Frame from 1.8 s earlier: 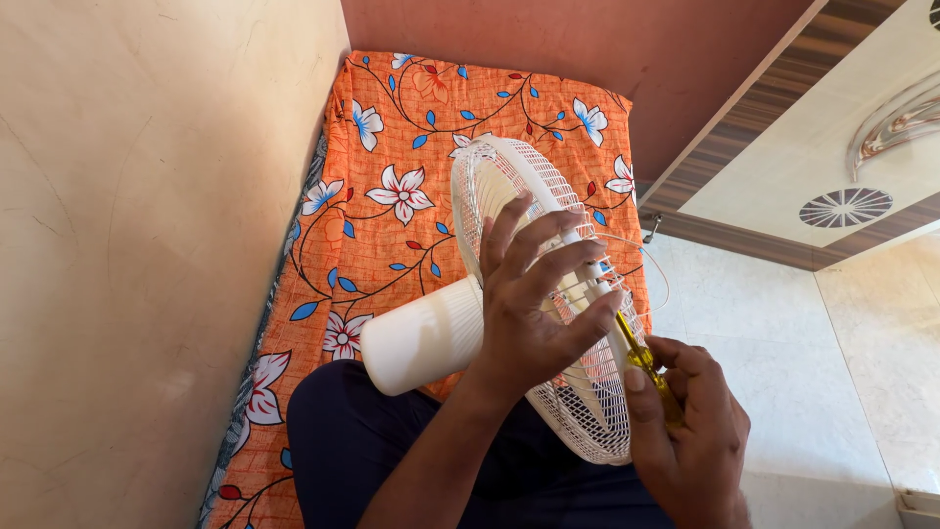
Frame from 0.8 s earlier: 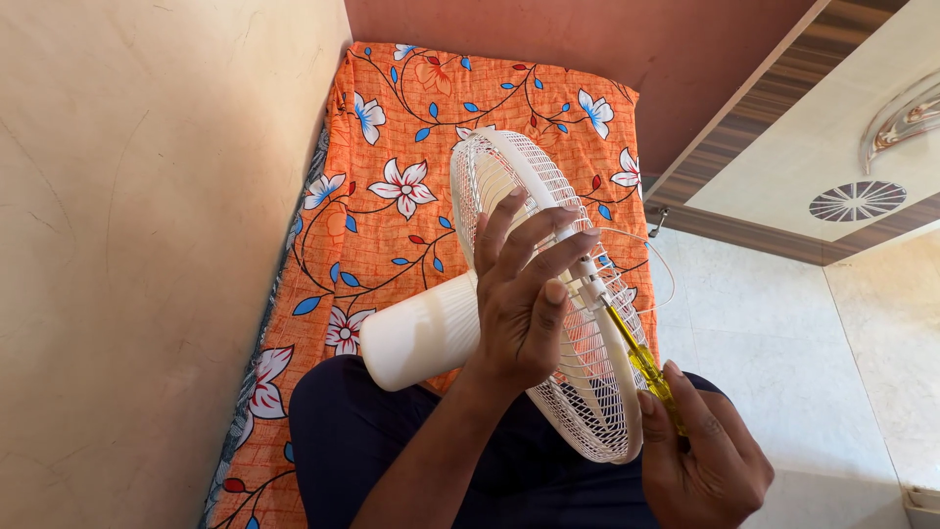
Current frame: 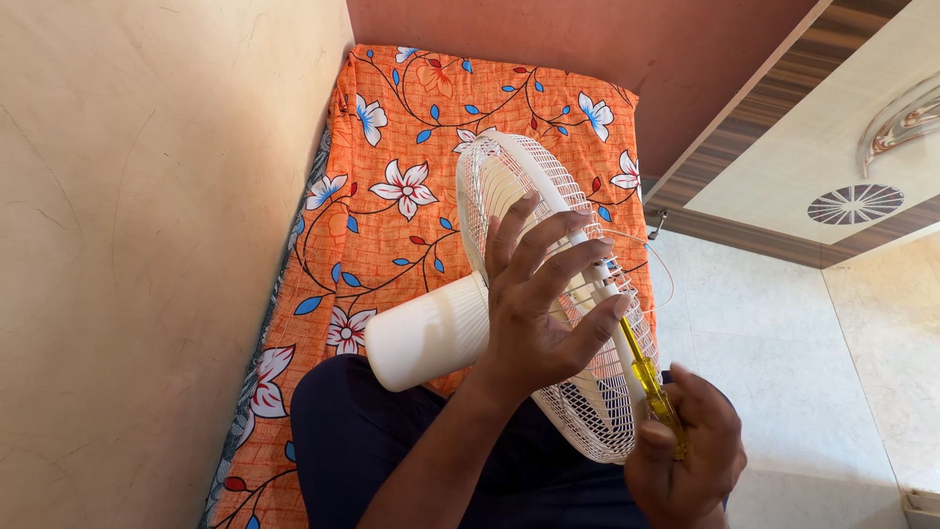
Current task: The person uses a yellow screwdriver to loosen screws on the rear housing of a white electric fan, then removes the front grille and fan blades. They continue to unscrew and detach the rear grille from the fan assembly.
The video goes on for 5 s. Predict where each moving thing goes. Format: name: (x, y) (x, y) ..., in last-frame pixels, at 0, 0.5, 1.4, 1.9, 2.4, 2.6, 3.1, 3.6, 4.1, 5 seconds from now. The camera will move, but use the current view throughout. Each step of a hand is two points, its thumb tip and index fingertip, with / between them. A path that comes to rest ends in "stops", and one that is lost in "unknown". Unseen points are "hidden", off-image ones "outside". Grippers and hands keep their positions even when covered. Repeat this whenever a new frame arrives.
yellow screwdriver: (646, 375) (645, 370) (643, 406) (614, 440) (630, 416) (641, 417) (641, 412) stops
white electric fan: (533, 301) (535, 302) (578, 308) (582, 308) (555, 314) (549, 317) (546, 321) (543, 322) (539, 323) (549, 332)
left hand: (624, 298)/(605, 251) (609, 296)/(605, 251) (598, 347)/(593, 278) (560, 361)/(556, 308) (610, 372)/(578, 278) (609, 368)/(583, 285) (582, 314)/(598, 287) (617, 352)/(598, 290) (619, 350)/(598, 290) (615, 342)/(597, 286)
right hand: (646, 401)/(676, 372) (640, 384)/(661, 372) (647, 415)/(666, 394) (607, 462)/(631, 434) (623, 427)/(647, 411) (636, 424)/(658, 402) (632, 421)/(656, 400) (638, 418)/(658, 400) (625, 417)/(646, 422) (632, 412)/(656, 388)

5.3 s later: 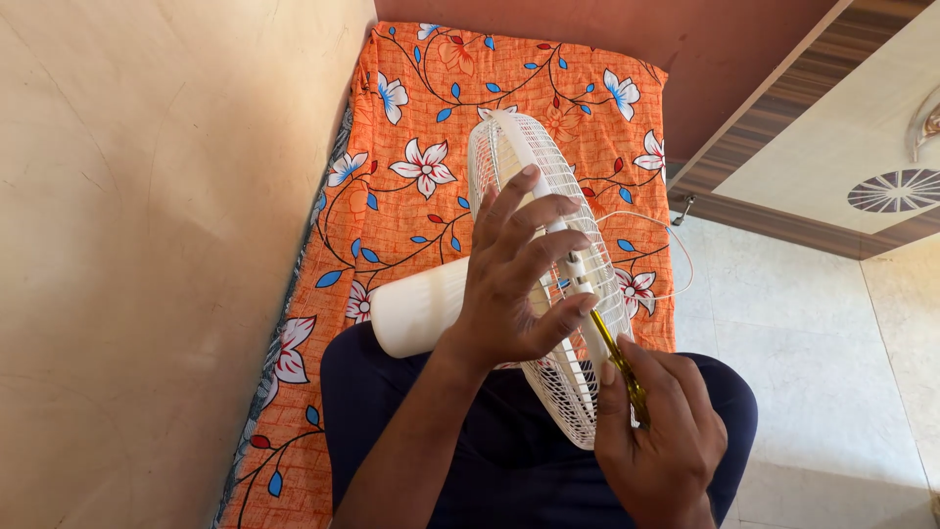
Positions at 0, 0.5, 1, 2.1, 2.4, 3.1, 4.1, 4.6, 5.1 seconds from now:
yellow screwdriver: (620, 361) (617, 363) (619, 369) (622, 362) (625, 363) (617, 355) (605, 349) (615, 369) (607, 383)
white electric fan: (527, 285) (523, 282) (530, 281) (538, 286) (535, 284) (528, 284) (542, 290) (548, 294) (544, 300)
left hand: (596, 300)/(583, 247) (585, 297)/(585, 242) (563, 271)/(576, 229) (604, 323)/(615, 292) (561, 282)/(572, 221) (586, 301)/(565, 235) (581, 287)/(572, 228) (565, 285)/(578, 250) (568, 297)/(577, 264)
right hand: (611, 360)/(628, 338) (612, 368)/(626, 344) (609, 370)/(630, 356) (617, 376)/(633, 363) (625, 376)/(642, 349) (605, 370)/(628, 347) (605, 368)/(623, 338) (599, 383)/(609, 369) (608, 395)/(625, 362)

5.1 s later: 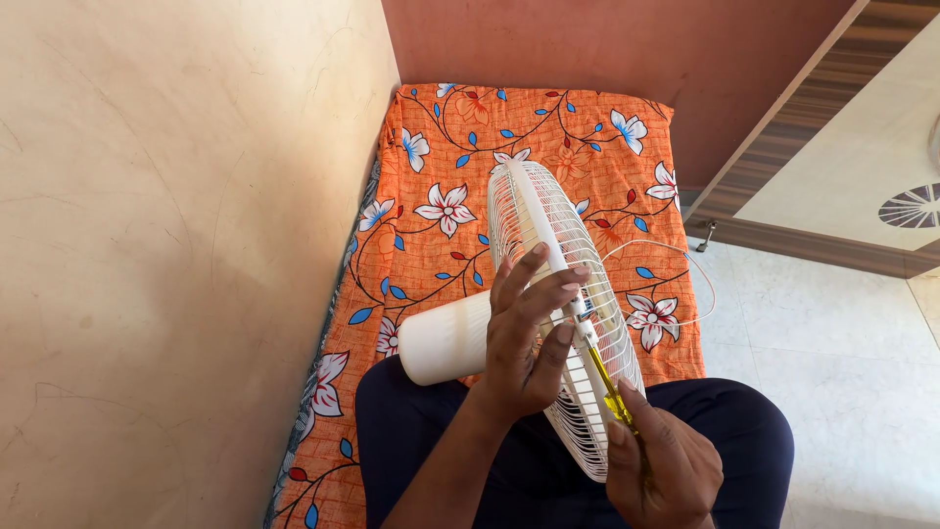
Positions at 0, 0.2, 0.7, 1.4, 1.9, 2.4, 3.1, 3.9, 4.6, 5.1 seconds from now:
yellow screwdriver: (615, 403) (612, 407) (620, 403) (625, 410) (619, 411) (615, 390) (572, 278) (559, 287) stops
white electric fan: (543, 322) (546, 327) (537, 323) (537, 323) (538, 326) (540, 322) (515, 295) (502, 295) stops
left hand: (568, 320)/(573, 289) (566, 327)/(553, 266) (743, 516)/(726, 394) (757, 508)/(747, 360) (584, 332)/(595, 297) (579, 302)/(595, 284) (504, 203)/(527, 184) (499, 207)/(515, 186) (494, 210)/(503, 180) (495, 211)/(504, 188)
right hand: (617, 414)/(630, 381) (612, 416)/(627, 385) (621, 412)/(636, 384) (628, 413)/(647, 386) (620, 420)/(637, 388) (608, 403)/(621, 381) (575, 294)/(575, 262) (558, 297)/(572, 271) (556, 302)/(569, 276) (563, 299)/(579, 268)

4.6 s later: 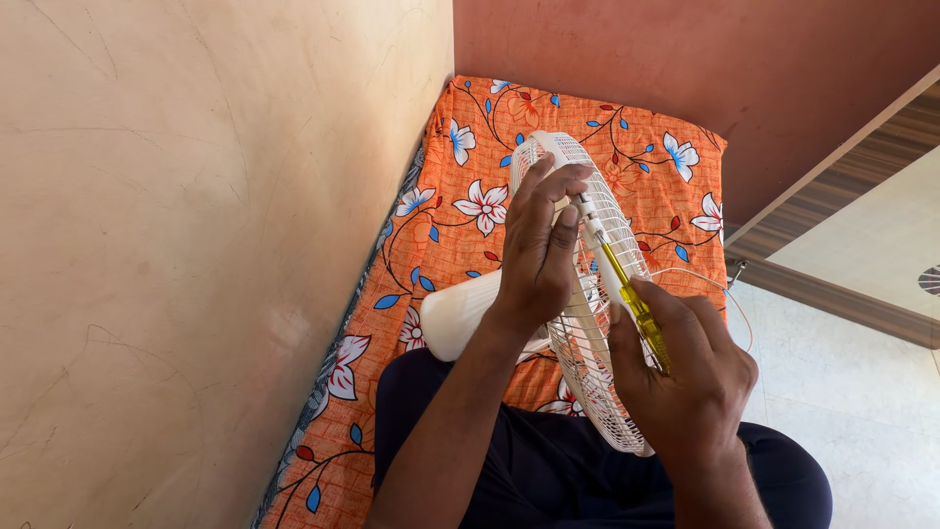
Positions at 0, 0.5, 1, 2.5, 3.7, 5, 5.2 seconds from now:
yellow screwdriver: (633, 300) (633, 299) (631, 296) (633, 293) (642, 297) (687, 330) (673, 332)
left hand: (571, 209)/(583, 182) (571, 210)/(582, 190) (593, 219)/(578, 189) (594, 220)/(581, 190) (578, 214)/(590, 197) (563, 203)/(572, 183) (551, 197)/(564, 183)
right hand: (621, 309)/(640, 285) (629, 307)/(651, 279) (620, 306)/(649, 276) (644, 300)/(647, 281) (649, 303)/(653, 287) (687, 351)/(702, 343) (709, 361)/(709, 325)

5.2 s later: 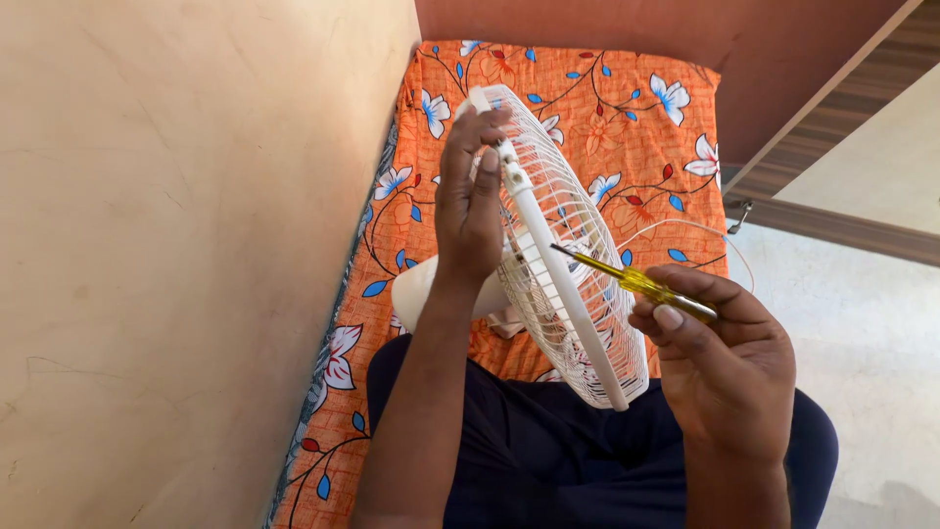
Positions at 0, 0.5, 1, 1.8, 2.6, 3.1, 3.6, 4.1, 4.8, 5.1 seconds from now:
yellow screwdriver: (636, 282) (621, 246) (567, 237) (561, 241) (554, 245) (567, 255) (571, 266) (591, 286) stops
left hand: (490, 154)/(504, 137) (478, 151)/(494, 132) (480, 152)/(489, 123) (480, 151)/(496, 136) (485, 157)/(499, 142) (501, 167)/(513, 153) (510, 177)/(516, 162) (525, 188)/(528, 173) (530, 198)/(533, 186) (529, 194)/(535, 177)
right hand: (673, 309)/(673, 270) (661, 276)/(668, 275) (585, 264)/(612, 262) (565, 275)/(594, 277) (559, 275)/(575, 271) (572, 280)/(585, 268) (578, 278)/(592, 254) (585, 297)/(613, 265) (590, 298)/(605, 272) (595, 295)/(612, 278)

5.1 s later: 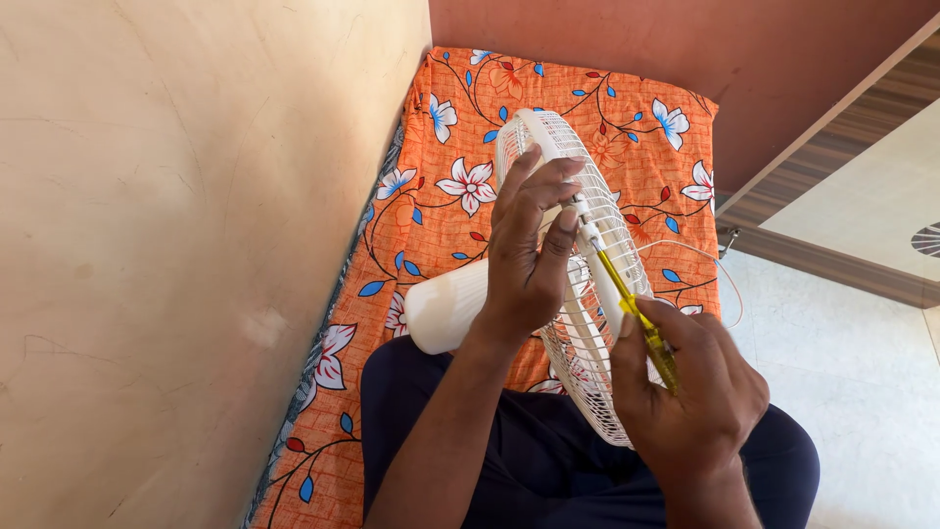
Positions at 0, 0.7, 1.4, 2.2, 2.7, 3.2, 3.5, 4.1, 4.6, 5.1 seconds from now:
yellow screwdriver: (634, 310) (635, 303) (634, 300) (647, 315) (651, 318) (668, 329) (682, 353) (690, 383) (682, 381) (683, 382)
white electric fan: (555, 284) (555, 285) (554, 285) (556, 288) (559, 287) (564, 289) (573, 294) (583, 298) stops
left hand: (570, 211)/(576, 195) (562, 207)/(577, 185) (562, 206)/(577, 184) (597, 236)/(585, 201) (588, 224)/(594, 206) (598, 235)/(607, 217) (611, 254)/(622, 236) (633, 282)/(640, 262) (641, 291)/(636, 260) (618, 286)/(636, 260)
right hand: (631, 315)/(650, 299) (630, 322)/(642, 304) (622, 323)/(627, 295) (657, 323)/(665, 309) (640, 325)/(664, 311) (675, 330)/(681, 316) (666, 356)/(692, 347) (670, 379)/(697, 368) (666, 384)/(688, 371) (680, 377)/(688, 361)

